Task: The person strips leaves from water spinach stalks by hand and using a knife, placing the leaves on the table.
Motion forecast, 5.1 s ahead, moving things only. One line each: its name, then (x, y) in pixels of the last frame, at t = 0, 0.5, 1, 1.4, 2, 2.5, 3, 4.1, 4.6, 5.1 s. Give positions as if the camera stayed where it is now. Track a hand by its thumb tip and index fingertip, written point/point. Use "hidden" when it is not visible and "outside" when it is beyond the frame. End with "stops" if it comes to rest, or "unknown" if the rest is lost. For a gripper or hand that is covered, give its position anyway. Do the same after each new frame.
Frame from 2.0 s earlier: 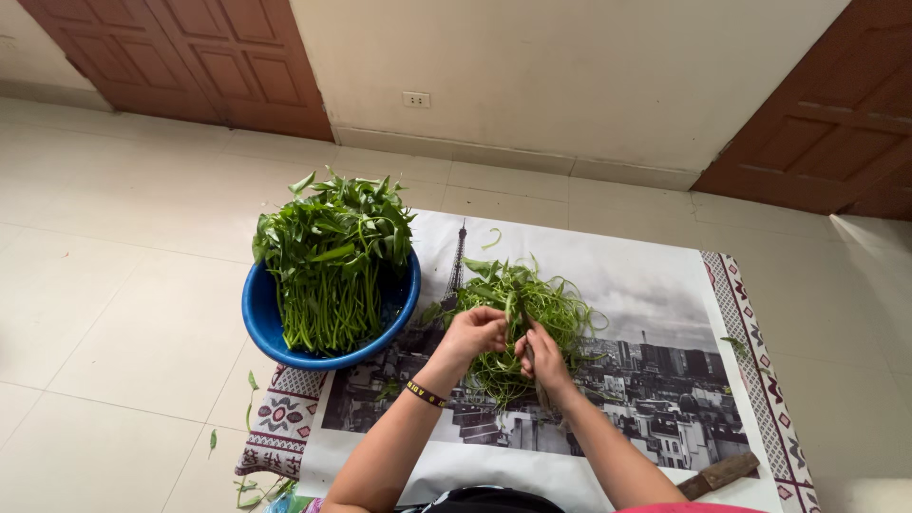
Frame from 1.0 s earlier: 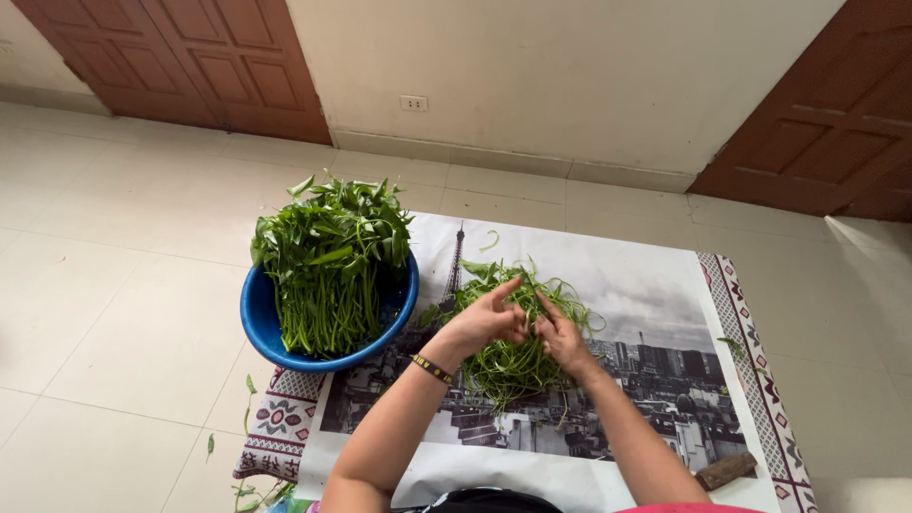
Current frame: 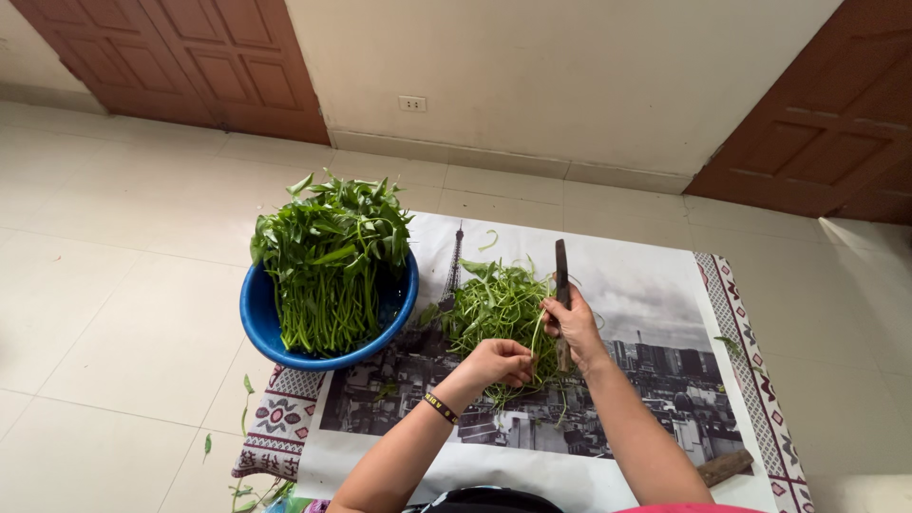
small dark-bladed knife: (563, 296) (531, 338) (529, 329) (542, 336) (532, 325) (543, 325) (548, 320) (524, 374) (532, 370) (545, 347)
water spinach stalk: (537, 331) (514, 307) (519, 309) (533, 322) (527, 336) hidden hidden hidden hidden hidden
water spinach stalk: hidden hidden hidden hidden hidden hidden (392, 267) (516, 296) (520, 293) (521, 273)
left hand: (526, 357)/(530, 360) (509, 310)/(511, 307) (521, 328)/(523, 314) (515, 353)/(528, 311) (517, 355)/(522, 300) (426, 299)/(425, 299) (390, 299)/(381, 296) (508, 298)/(513, 298) (513, 306)/(520, 300) (525, 309)/(529, 295)
right hand: (547, 299)/(551, 277) (531, 345)/(523, 311) (536, 343)/(529, 308) (541, 339)/(533, 304) (540, 330)/(528, 305) (543, 319)/(541, 304) (551, 318)/(545, 294) (524, 388)/(521, 338) (531, 382)/(532, 334) (539, 361)/(553, 322)

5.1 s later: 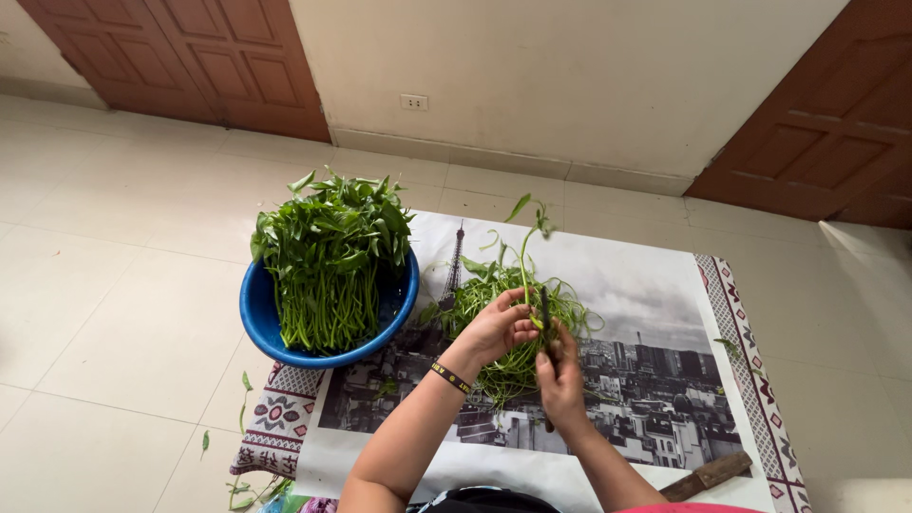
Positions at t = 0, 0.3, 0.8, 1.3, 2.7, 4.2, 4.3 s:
small dark-bladed knife: (547, 345) (549, 355) (533, 358) (523, 361) (527, 339) stops
water spinach stalk: (524, 271) (524, 281) (531, 296) (520, 310) (511, 336) (511, 323) (512, 322)
left hand: (528, 307)/(532, 293) (522, 303)/(526, 292) (522, 313)/(528, 305) (511, 345)/(520, 335) (505, 381)/(507, 334) (507, 353)/(507, 318) (505, 356)/(508, 319)
right hand: (542, 358)/(556, 320) (548, 368)/(548, 321) (540, 376)/(532, 331) (528, 376)/(519, 336) (521, 335)/(517, 308) (525, 342)/(517, 313) (523, 334)/(514, 334)

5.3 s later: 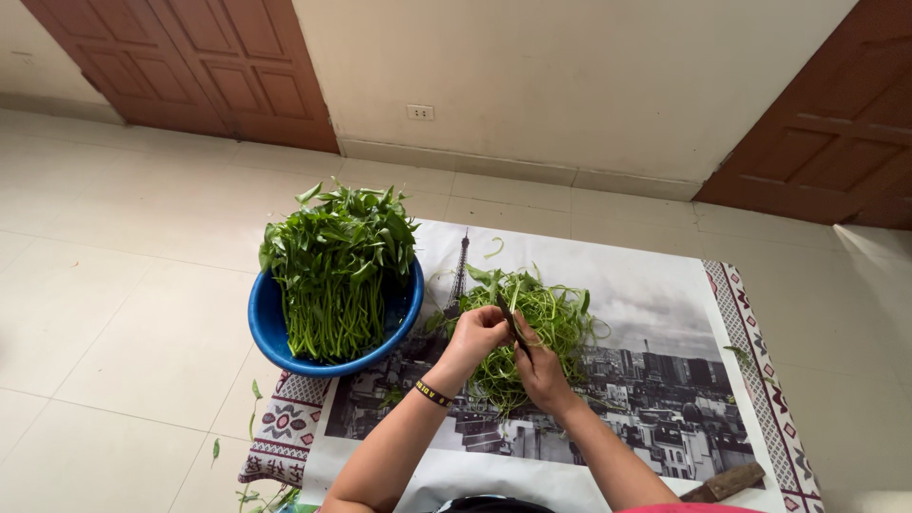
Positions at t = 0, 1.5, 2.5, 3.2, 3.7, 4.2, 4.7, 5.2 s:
small dark-bladed knife: (522, 342) (522, 345) (537, 325) (564, 315) (547, 337) (547, 333) (550, 331) (528, 345)
water spinach stalk: (512, 305) (510, 310) (527, 330) (530, 322) (525, 302) (519, 299) (540, 331) (515, 307)
left hand: (510, 322)/(514, 321) (507, 327)/(510, 315) (520, 363)/(526, 301) (533, 335)/(534, 334) (535, 320)/(536, 321) (536, 344)/(540, 325) (522, 370)/(541, 318) (520, 332)/(524, 326)
right hand: (517, 350)/(520, 311) (516, 349)/(515, 311) (539, 341)/(531, 301) (553, 332)/(567, 293) (545, 348)/(543, 313) (544, 343)/(543, 308) (552, 325)/(542, 334) (532, 358)/(530, 320)

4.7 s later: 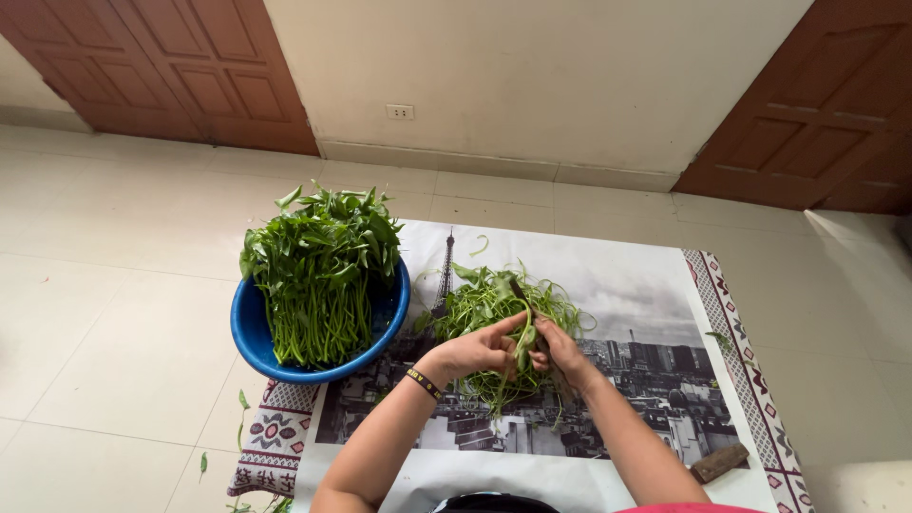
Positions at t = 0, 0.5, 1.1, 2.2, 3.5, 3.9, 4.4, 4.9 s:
small dark-bladed knife: (536, 328) (515, 342) (524, 329) (549, 327) (529, 327) (525, 316) (509, 331) (515, 322)
water spinach stalk: (526, 328) (501, 305) (510, 315) (509, 328) (521, 304) (524, 322) (498, 286) (508, 297)
left hand: (510, 367)/(527, 315) (507, 329)/(511, 323) (500, 361)/(508, 310) (489, 341)/(494, 345) (516, 334)/(516, 307) (512, 353)/(533, 311) (497, 301)/(502, 294) (507, 320)/(508, 306)
right hand: (538, 321)/(528, 330) (519, 355)/(516, 317) (528, 332)/(520, 305) (550, 314)/(524, 300) (533, 331)/(526, 295) (531, 315)/(518, 328) (512, 344)/(512, 305) (519, 336)/(517, 299)

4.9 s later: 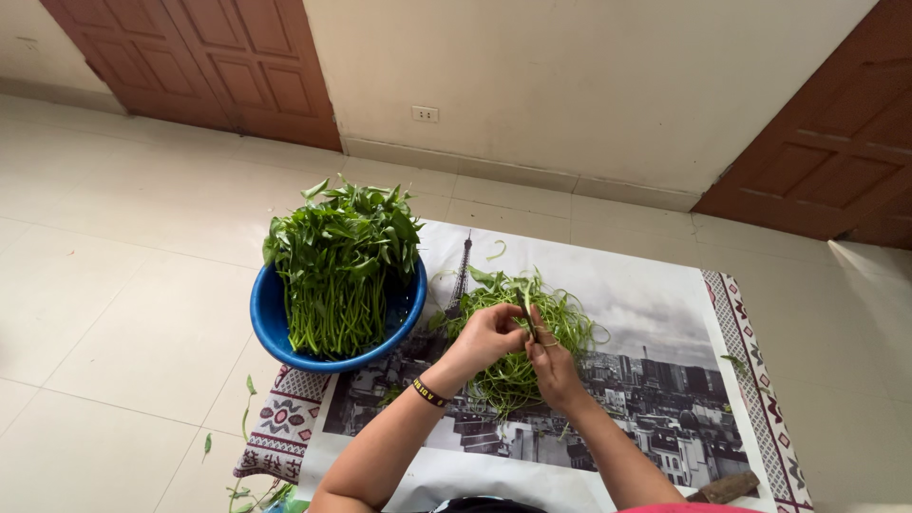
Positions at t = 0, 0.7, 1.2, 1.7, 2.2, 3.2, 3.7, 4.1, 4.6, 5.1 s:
small dark-bladed knife: (532, 331) (544, 344) (547, 339) (564, 333) (554, 340) (526, 363) (521, 356) (534, 356) (543, 341) (516, 355)
water spinach stalk: (526, 305) (537, 326) (540, 336) hidden hidden hidden hidden hidden hidden hidden
water spinach stalk: hidden hidden hidden hidden (338, 284) (528, 296) (528, 308) (520, 330) (525, 338) (499, 304)
left hand: (524, 328)/(525, 314) (526, 348)/(530, 327) (528, 355)/(534, 316) (458, 310)/(454, 308) (353, 312)/(341, 316) (514, 317)/(516, 319) (509, 336)/(516, 335) (515, 355)/(515, 330) (510, 360)/(515, 339) (501, 325)/(508, 324)
right hand: (535, 345)/(535, 307) (541, 348)/(537, 313) (548, 344)/(544, 308) (563, 336)/(569, 302) (554, 343)/(557, 309) (536, 382)/(527, 338) (528, 372)/(522, 332) (533, 355)/(528, 324) (545, 331)/(535, 347) (517, 370)/(514, 330)

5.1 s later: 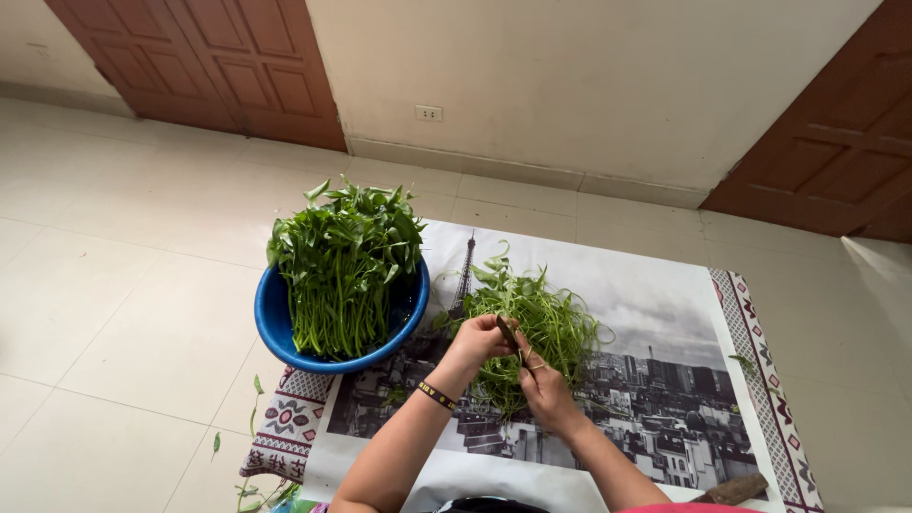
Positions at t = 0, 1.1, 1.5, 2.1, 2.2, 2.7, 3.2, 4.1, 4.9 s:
small dark-bladed knife: (522, 356) (525, 349) (539, 339) (578, 299) (590, 293) (690, 304) (612, 320) (553, 339) (567, 335)
water spinach stalk: (504, 305) (519, 308) (529, 322) (561, 308) (572, 297) (652, 309) (573, 327) (544, 310) (531, 315)
left hand: (506, 325)/(513, 325) (513, 322)/(518, 317) (522, 341)/(526, 318) (542, 351)/(549, 276) (542, 326)/(532, 257) (566, 347)/(554, 354) (557, 339)/(552, 339) (540, 332)/(543, 329) (540, 336)/(545, 307)
right hand: (522, 370)/(519, 330) (527, 365)/(527, 322) (536, 347)/(537, 307) (578, 311)/(577, 273) (588, 305)/(590, 266) (686, 314)/(686, 275) (600, 334)/(610, 301) (555, 352)/(552, 318) (572, 326)/(553, 320)

